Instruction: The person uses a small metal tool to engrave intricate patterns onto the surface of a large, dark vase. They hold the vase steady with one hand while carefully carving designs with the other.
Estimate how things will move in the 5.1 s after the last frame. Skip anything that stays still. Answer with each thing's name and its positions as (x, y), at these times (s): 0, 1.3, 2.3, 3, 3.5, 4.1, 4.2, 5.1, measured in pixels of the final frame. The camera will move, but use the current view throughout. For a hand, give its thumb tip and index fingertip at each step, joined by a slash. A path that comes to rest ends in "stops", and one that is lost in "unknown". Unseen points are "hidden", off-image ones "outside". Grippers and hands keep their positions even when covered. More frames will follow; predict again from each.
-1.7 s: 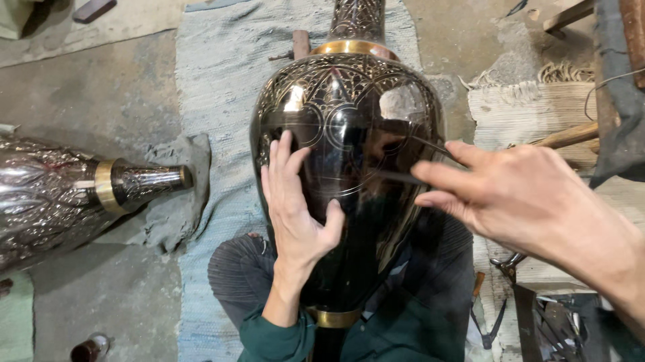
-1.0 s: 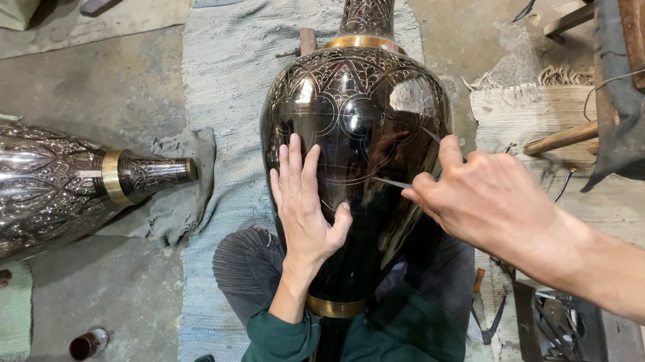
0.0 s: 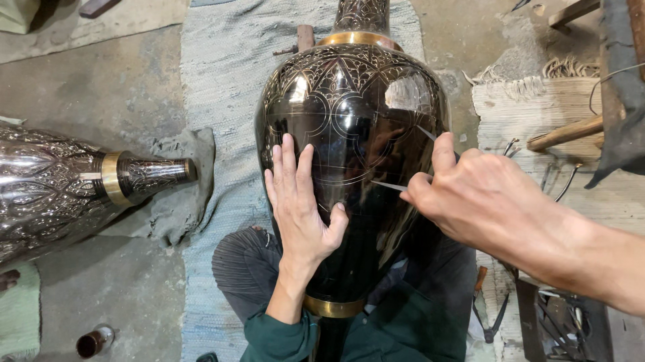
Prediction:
metal divider compass: (441, 169) (466, 165) (505, 151) (474, 112) (509, 147) (503, 136) (501, 135) (491, 136)
left hand: (340, 209)/(305, 144) (339, 207)/(304, 144) (339, 204)/(297, 152) (254, 193)/(268, 171) (291, 199)/(272, 181) (405, 191)/(414, 138) (406, 191)/(415, 134) (405, 189)/(413, 130)
right hand: (427, 182)/(439, 173) (446, 196)/(437, 131) (481, 199)/(461, 117) (460, 115)/(460, 112) (483, 161)/(488, 115) (470, 150)/(490, 84) (467, 150)/(486, 85) (461, 146)/(473, 85)

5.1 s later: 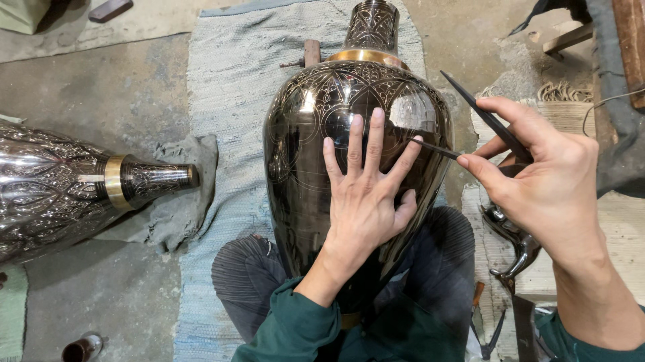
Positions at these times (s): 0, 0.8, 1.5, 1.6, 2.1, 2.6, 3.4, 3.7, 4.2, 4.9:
metal divider compass: (494, 145) (493, 146) (434, 164) (427, 169) (426, 168) (433, 170) (437, 171) (439, 173) (456, 170) (460, 160)
left hand: (410, 194)/(421, 138) (410, 194)/(421, 138) (332, 217)/(296, 168) (330, 221)/(289, 172) (336, 222)/(281, 174) stops
right hand: (465, 154)/(479, 98) (465, 158)/(477, 101) (404, 200)/(414, 173) (397, 204)/(431, 184) (386, 193)/(434, 190) (426, 188)/(460, 176) (413, 197)/(449, 150) (415, 203)/(436, 140) (443, 200)/(434, 136) (453, 192)/(437, 134)

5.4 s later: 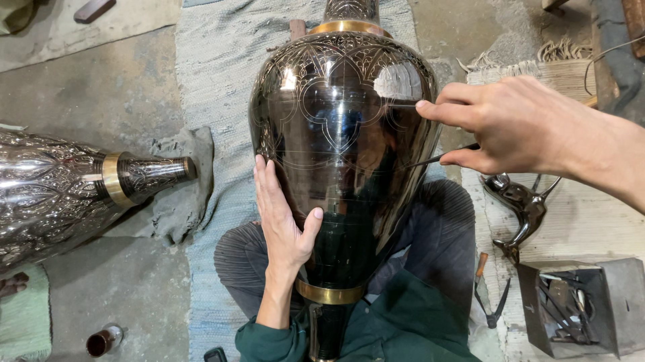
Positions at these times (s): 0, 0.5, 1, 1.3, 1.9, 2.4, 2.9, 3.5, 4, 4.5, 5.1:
metal divider compass: (450, 131) (451, 130) (490, 102) (472, 96) (468, 98) (486, 124) (476, 108) (474, 109) (472, 109) (468, 110) (417, 137)
left hand: (323, 207)/(267, 161) (323, 208)/(267, 162) (316, 210)/(262, 163) (295, 200)/(257, 157) (258, 180)/(268, 161) (389, 179)/(386, 143) (403, 173)/(402, 111) stops
right hand: (447, 165)/(427, 109) (449, 165)/(424, 108) (463, 124)/(462, 91) (464, 93)/(451, 91) (453, 104)/(442, 92) (456, 144)/(489, 73) (448, 127)/(458, 63) (447, 128)/(453, 64) (447, 130)/(451, 66) (444, 129)/(444, 63) (386, 175)/(400, 147)

